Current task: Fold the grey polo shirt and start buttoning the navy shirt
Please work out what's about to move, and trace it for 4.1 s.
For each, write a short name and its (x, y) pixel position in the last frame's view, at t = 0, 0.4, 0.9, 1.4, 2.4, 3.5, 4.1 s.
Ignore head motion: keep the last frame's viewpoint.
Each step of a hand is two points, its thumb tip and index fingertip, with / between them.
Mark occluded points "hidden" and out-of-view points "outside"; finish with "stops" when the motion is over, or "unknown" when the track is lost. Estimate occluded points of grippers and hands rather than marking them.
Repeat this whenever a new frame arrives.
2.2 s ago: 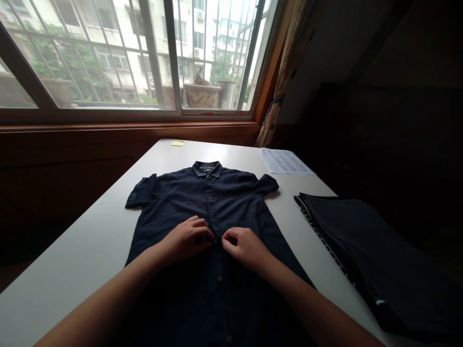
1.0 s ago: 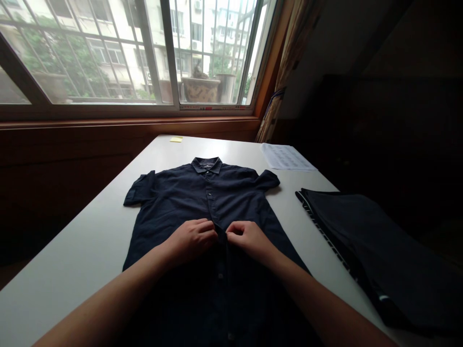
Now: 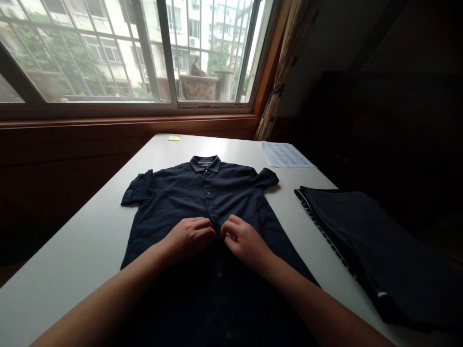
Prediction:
right hand: (229, 236)/(223, 239) (220, 243)/(219, 236) (223, 237)/(216, 236) (223, 233)/(220, 234) (220, 233)/(219, 236) (223, 234)/(218, 234) (218, 240)/(218, 237)

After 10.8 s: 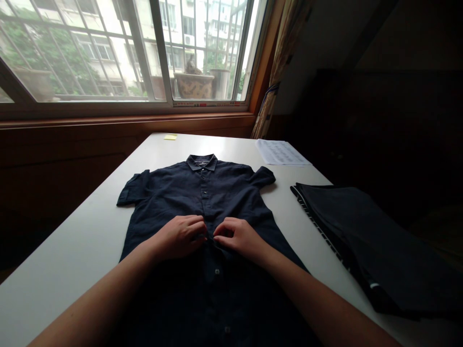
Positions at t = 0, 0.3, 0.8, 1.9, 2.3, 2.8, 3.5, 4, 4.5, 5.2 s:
navy button-up shirt: (211, 233) (211, 234) (211, 233) (210, 233) (209, 233) (209, 233) (206, 224) (207, 219) (206, 221) (204, 222)
left hand: (204, 238)/(205, 236) (204, 236)/(212, 233) (203, 241)/(215, 240) (199, 224)/(203, 219) (182, 215)/(182, 215) (178, 211)/(178, 204) (177, 199)/(177, 189) (179, 192)/(178, 183) stops
right hand: (216, 240)/(216, 238) (214, 247)/(216, 240) (217, 237)/(219, 241) (220, 229)/(220, 231) (222, 228)/(215, 219) (237, 233)/(229, 217) (237, 206)/(234, 194) (236, 196)/(231, 189) (227, 276)/(212, 279) (247, 294)/(239, 298)

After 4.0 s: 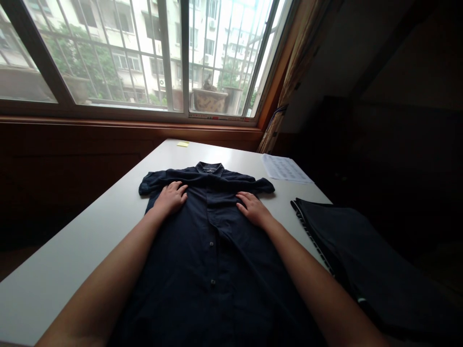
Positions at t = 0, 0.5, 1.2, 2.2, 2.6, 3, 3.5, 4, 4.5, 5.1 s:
left hand: (187, 193)/(187, 185) (187, 193)/(187, 185) (187, 193)/(187, 185) (187, 193)/(187, 185) (187, 193)/(187, 185) (186, 194)/(188, 189) (211, 240)/(211, 237) (210, 246)/(213, 245) stops
right hand: (238, 204)/(235, 196) (225, 272)/(211, 273) (241, 290)/(233, 293) (234, 246)/(230, 238) (229, 242)/(229, 236) (230, 244)/(229, 237) (231, 246)/(228, 236) (231, 246)/(228, 239) stops

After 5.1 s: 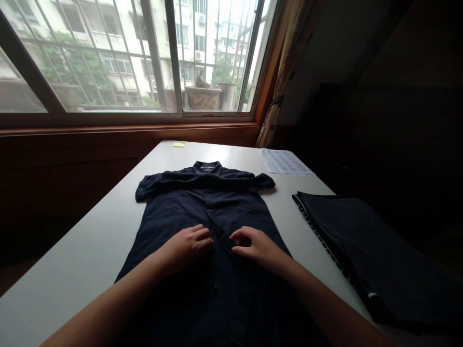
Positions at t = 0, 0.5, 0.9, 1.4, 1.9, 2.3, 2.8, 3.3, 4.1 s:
right hand: (234, 250)/(231, 242) (235, 250)/(229, 242) (227, 243)/(224, 242) (223, 242)/(220, 244) (223, 242)/(219, 247) (226, 244)/(219, 244) (224, 244)/(218, 242) (222, 247)/(220, 246) (221, 253)/(220, 250)

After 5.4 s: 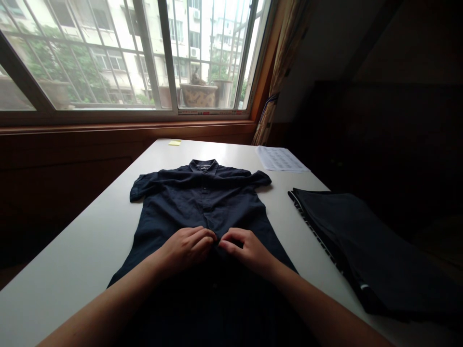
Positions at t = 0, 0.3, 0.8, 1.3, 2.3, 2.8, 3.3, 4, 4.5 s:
left hand: (209, 247)/(213, 246) (208, 246)/(212, 248) (210, 249)/(213, 250) (209, 251)/(213, 252) (209, 253)/(212, 254) (208, 251)/(209, 253) (207, 249)/(207, 252) (207, 248)/(210, 248) (203, 253)/(207, 254)
right hand: (222, 245)/(221, 248) (219, 255)/(221, 253) (219, 245)/(217, 247) (216, 248)/(215, 247) (216, 250)/(215, 248) (217, 247)/(216, 245) (220, 246)/(214, 244) (218, 256)/(216, 249) (225, 252)/(222, 251)

